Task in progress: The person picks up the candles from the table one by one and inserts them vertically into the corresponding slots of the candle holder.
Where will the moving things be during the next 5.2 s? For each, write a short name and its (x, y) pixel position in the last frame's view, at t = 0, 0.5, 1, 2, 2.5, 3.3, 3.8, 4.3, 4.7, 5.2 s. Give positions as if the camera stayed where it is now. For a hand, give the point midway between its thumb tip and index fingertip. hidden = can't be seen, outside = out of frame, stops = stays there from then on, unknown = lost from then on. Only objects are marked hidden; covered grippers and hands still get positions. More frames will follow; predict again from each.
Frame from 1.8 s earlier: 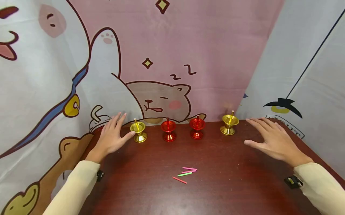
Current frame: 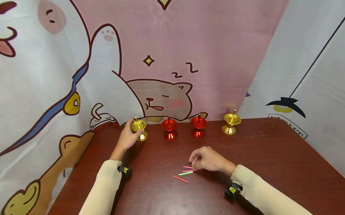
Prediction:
gold candle holder: (140, 130) (140, 130) (141, 130) (143, 133) (143, 134) (143, 137) (145, 139) stops
pink candle: (189, 167) (189, 167) (189, 166) (186, 163) (177, 154) (162, 144) (156, 135) (146, 122) (144, 121) (142, 121)
left hand: (141, 124) (142, 125) (143, 126) (145, 128) (146, 129) (148, 132) (150, 134) stops
right hand: (196, 167) (197, 166) (197, 166) (195, 167) (184, 158) (167, 149) (160, 139) (150, 126) (146, 122) (144, 123)

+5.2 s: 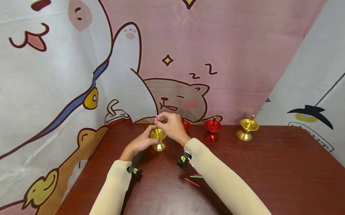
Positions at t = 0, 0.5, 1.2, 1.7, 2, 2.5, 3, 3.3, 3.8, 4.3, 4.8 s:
left hand: (163, 134) (163, 134) (163, 134) (163, 134) (163, 134) (163, 134) (164, 134) (163, 135) (163, 134) (163, 133) (154, 115)
right hand: (159, 122) (159, 122) (159, 123) (159, 123) (159, 124) (165, 128) (178, 137) (188, 144) (202, 156) (208, 165) (207, 172)

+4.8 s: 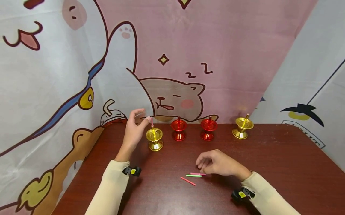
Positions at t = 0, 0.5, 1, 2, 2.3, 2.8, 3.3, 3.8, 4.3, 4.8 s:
left hand: (151, 114) (160, 112) (177, 122) (179, 124) (179, 124) (181, 123) (183, 124) stops
right hand: (203, 170) (205, 172) (205, 173) (205, 173) (207, 175) stops

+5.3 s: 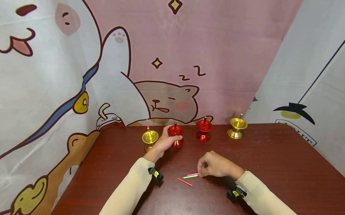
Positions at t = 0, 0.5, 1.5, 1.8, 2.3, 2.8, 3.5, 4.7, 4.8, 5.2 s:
pink candle: (194, 174) (194, 171) (198, 164) (199, 162) (200, 162) (198, 160) (191, 152) (183, 139) (183, 137) (182, 129)
right hand: (204, 176) (204, 173) (205, 171) (206, 170) (206, 170) (204, 166) (197, 158) (187, 144) (187, 143) (184, 135)

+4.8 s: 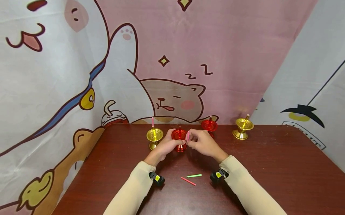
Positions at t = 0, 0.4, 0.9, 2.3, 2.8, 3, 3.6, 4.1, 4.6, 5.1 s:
pink candle: (188, 136) (187, 128) (184, 122) (181, 122) stops
right hand: (191, 142) (189, 134) (186, 126) (183, 124) stops

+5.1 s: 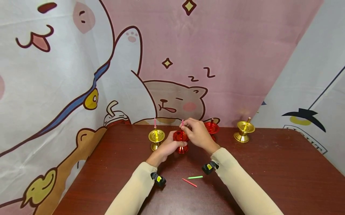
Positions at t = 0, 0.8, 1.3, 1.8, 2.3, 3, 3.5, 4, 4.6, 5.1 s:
red candle holder: (212, 129) (212, 129) (210, 132) (210, 132) (211, 133) (213, 139) (214, 141) stops
left hand: (187, 138) (187, 138) (187, 138) (186, 138) (186, 138) (186, 129) (210, 149) (201, 177) (198, 178) (196, 178)
right hand: (185, 128) (207, 127) (220, 125) (213, 125) (213, 127) (213, 134) (214, 137) stops

